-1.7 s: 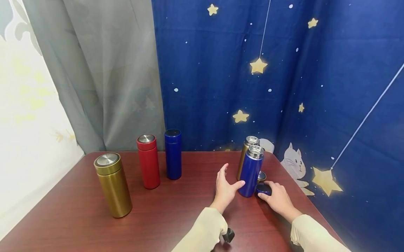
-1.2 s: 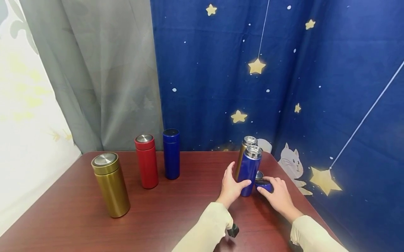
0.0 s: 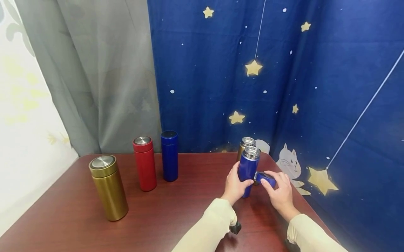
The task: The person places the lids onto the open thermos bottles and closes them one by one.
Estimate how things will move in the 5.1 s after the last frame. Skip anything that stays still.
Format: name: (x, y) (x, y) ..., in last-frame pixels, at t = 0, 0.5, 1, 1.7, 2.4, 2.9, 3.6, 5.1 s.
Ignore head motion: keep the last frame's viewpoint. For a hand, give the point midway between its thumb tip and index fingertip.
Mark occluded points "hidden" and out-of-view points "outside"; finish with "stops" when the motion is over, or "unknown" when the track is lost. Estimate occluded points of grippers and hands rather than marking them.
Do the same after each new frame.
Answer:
blue thermos bottle: (247, 172) (247, 172) (244, 175) (238, 178) (234, 179) (232, 180) (231, 181) (226, 181)
blue thermos lid: (266, 180) (268, 174) (267, 173) (261, 173) (259, 165) (253, 161) (243, 155) (230, 157)
left hand: (243, 171) (242, 171) (240, 173) (234, 175) (231, 177) (229, 178) (228, 178) (224, 179)
right hand: (261, 177) (263, 171) (262, 169) (258, 169) (256, 162) (251, 158) (241, 155) (225, 156)

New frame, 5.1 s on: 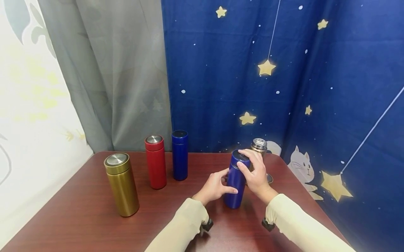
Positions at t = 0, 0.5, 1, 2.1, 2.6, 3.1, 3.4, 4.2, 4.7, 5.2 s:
blue thermos bottle: (236, 183) (232, 181) (229, 180) (225, 179) (224, 179) (223, 179) (224, 178) (223, 179) (222, 179) (220, 178)
blue thermos lid: (241, 158) (235, 156) (232, 155) (228, 154) (227, 153) (227, 153) (227, 154) (226, 155) (224, 154) (222, 154)
left hand: (234, 180) (229, 177) (226, 177) (223, 176) (222, 174) (221, 174) (221, 173) (220, 174) (218, 174) (216, 171)
right hand: (235, 158) (232, 158) (228, 157) (222, 155) (220, 154) (219, 152) (219, 154) (224, 156) (219, 157) (219, 156)

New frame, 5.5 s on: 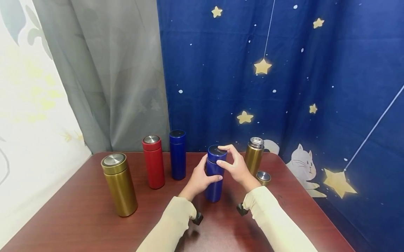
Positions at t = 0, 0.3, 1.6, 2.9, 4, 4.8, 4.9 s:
left hand: (213, 164) (213, 165) (210, 163) (208, 163) (206, 162) stops
right hand: (216, 155) (215, 155) (208, 153) (207, 154) (203, 152) stops

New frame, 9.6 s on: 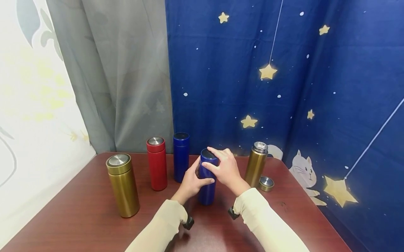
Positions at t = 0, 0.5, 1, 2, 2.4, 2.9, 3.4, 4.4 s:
blue thermos bottle: (208, 180) (207, 180) (206, 179) (200, 178) (197, 177) (194, 177) (190, 176) (185, 176)
blue thermos lid: (209, 155) (209, 155) (208, 154) (201, 154) (198, 154) (194, 153) (191, 152) (185, 152)
left hand: (204, 166) (204, 165) (203, 166) (196, 165) (193, 165) (189, 164) (185, 164) (180, 163)
right hand: (201, 156) (201, 155) (200, 154) (207, 165) (210, 171) (216, 176) (222, 178) (236, 186)

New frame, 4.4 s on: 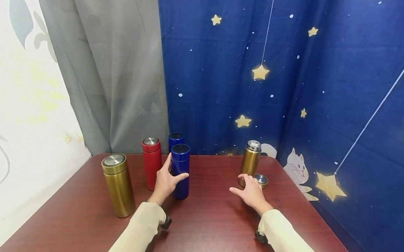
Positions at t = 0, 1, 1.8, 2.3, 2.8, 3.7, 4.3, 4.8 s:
blue thermos bottle: (181, 175) (175, 176) (170, 176) (167, 177) (165, 177) stops
blue thermos lid: (181, 152) (175, 153) (169, 153) (166, 154) (164, 153) (160, 154) stops
left hand: (175, 162) (169, 164) (164, 164) (162, 165) (159, 165) (155, 166) (154, 165) (159, 171)
right hand: (231, 184) (250, 184) (255, 183) (252, 181) stops

